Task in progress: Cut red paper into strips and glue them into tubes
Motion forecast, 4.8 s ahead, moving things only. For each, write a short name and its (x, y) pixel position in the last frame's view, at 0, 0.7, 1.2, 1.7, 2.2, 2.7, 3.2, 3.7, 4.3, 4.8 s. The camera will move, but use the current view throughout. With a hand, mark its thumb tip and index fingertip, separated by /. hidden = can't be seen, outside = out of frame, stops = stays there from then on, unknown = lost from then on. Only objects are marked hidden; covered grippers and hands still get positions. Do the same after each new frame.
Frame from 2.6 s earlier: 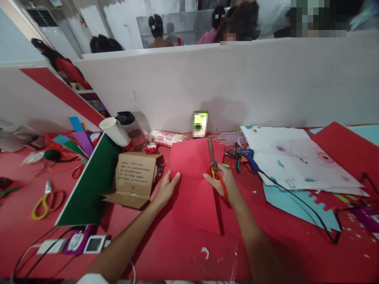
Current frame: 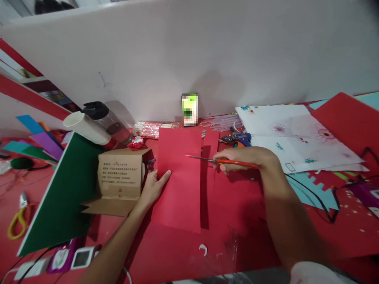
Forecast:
red and yellow scissors: (220, 162) (219, 162) (219, 163) (219, 163) (218, 163) (214, 164) (213, 163) (210, 164) (208, 165) (208, 165)
large red paper sheet: (178, 179) (178, 178) (178, 180) (179, 180) (179, 181) (180, 181) (180, 182) (181, 183) (181, 187) (182, 188)
right hand: (220, 173)/(220, 172) (214, 172)/(221, 172) (214, 174)/(221, 172) (217, 174)/(221, 172) (216, 174)/(221, 172) (213, 175)/(215, 173) (212, 174)/(215, 174) (209, 175)/(213, 173) (206, 176)/(213, 173) (205, 176)/(211, 174)

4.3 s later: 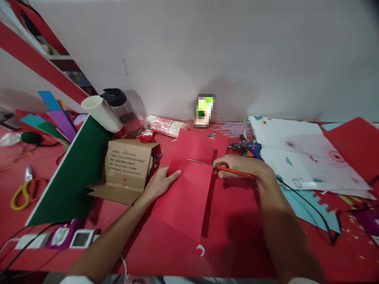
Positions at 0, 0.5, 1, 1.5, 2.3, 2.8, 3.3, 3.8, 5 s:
red and yellow scissors: (218, 167) (217, 167) (217, 166) (215, 166) (214, 168) (213, 168) (212, 169) (211, 168) (206, 169)
large red paper sheet: (187, 185) (188, 186) (186, 189) (184, 194) (183, 197) (183, 200) (183, 201) (183, 202) (182, 204)
left hand: (182, 171)/(183, 174) (183, 171)/(183, 174) (181, 170)/(181, 161) (182, 172)/(183, 165) (182, 173)/(183, 169) (184, 174)/(184, 169) (185, 174)/(185, 167) (184, 174)/(184, 167) (184, 176)/(184, 171)
right hand: (215, 178)/(221, 176) (213, 178)/(219, 177) (213, 177)/(220, 175) (211, 177)/(220, 175) (207, 178)/(219, 175) (205, 180)/(218, 175) (210, 183)/(218, 176) (205, 178)/(215, 175) (204, 179)/(213, 175)

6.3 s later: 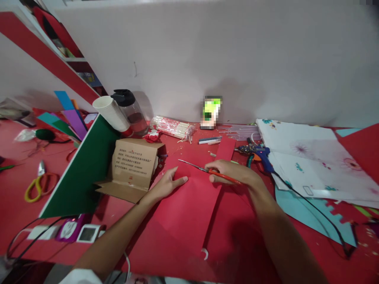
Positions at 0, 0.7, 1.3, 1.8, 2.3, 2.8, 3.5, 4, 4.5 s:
red and yellow scissors: (209, 171) (208, 172) (211, 163) (245, 198) (255, 228) (264, 231) stops
large red paper sheet: hidden (187, 208) (183, 225) (191, 274) (180, 279) (177, 269) outside outside outside
small red paper rectangle: (193, 154) (193, 154) (193, 154) (193, 154) (193, 154) (194, 157) (250, 144) (252, 147) (233, 145)
right hand: (204, 181)/(212, 181) (202, 182)/(210, 181) (202, 172)/(210, 171) (236, 193)/(239, 192) (227, 186)/(231, 177) (201, 167)/(194, 162) (265, 157)/(270, 148) (265, 160)/(276, 143) (248, 158)/(248, 144)

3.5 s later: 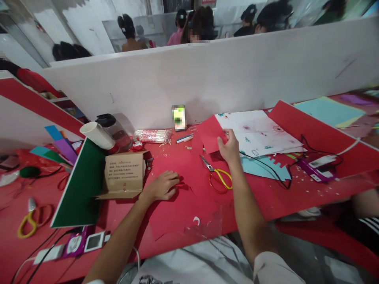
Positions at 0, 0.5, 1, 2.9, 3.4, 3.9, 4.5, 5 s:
large red paper sheet: (173, 207) (183, 212) stops
small red paper rectangle: (211, 133) (213, 135) (201, 138) (190, 157) (183, 165) (180, 163) stops
small red paper rectangle: (176, 162) (176, 162) (176, 162) (170, 161) (173, 171) (171, 167) stops
left hand: (174, 188)/(180, 185) (171, 180)/(175, 175) (171, 175)/(173, 167) (155, 159)/(154, 162) unknown
right hand: (218, 138)/(220, 131) (219, 140)/(222, 127) (209, 142)/(207, 133) (188, 153)/(190, 152) (183, 156)/(183, 159) (180, 160)/(181, 151) (178, 161)/(179, 161) (183, 159)/(195, 157)

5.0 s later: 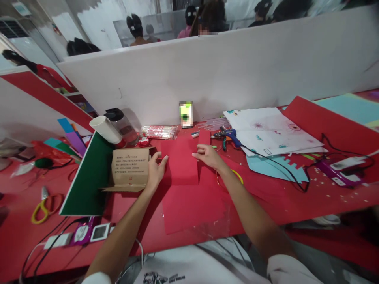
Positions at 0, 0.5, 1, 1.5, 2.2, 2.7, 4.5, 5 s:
large red paper sheet: (192, 207) (192, 207) (192, 207) (192, 207) (192, 207) (192, 207) (187, 181) (186, 178)
small red paper rectangle: (184, 160) (190, 159) (193, 159) (205, 153) (192, 169) (188, 169) (178, 156) (178, 156)
small red paper rectangle: (177, 162) (175, 161) (175, 160) (175, 160) (176, 160) (178, 155) (184, 145) (184, 145)
right hand: (189, 154)/(202, 153) (191, 154)/(200, 153) (193, 154)/(202, 155) (207, 141)/(215, 146) (208, 174)/(197, 173) (203, 164)/(196, 158) (199, 170)/(195, 156) (201, 168)/(200, 155)

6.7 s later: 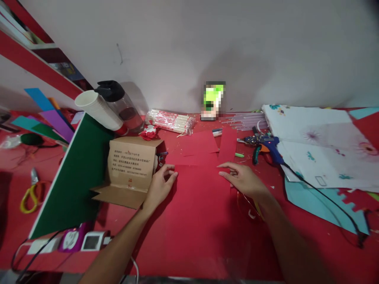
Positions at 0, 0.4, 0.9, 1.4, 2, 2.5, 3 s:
left hand: (177, 172)/(175, 171) (177, 172)/(176, 172) (176, 172)/(176, 172) (179, 175)/(179, 169) (177, 174)/(178, 161) (175, 173)/(177, 162) (175, 176)/(177, 173)
right hand: (219, 172)/(216, 170) (219, 171)/(219, 175) (218, 171)/(221, 176) (223, 167)/(226, 170) (223, 165)/(227, 167) (223, 164)/(226, 166) (218, 171)/(220, 175)

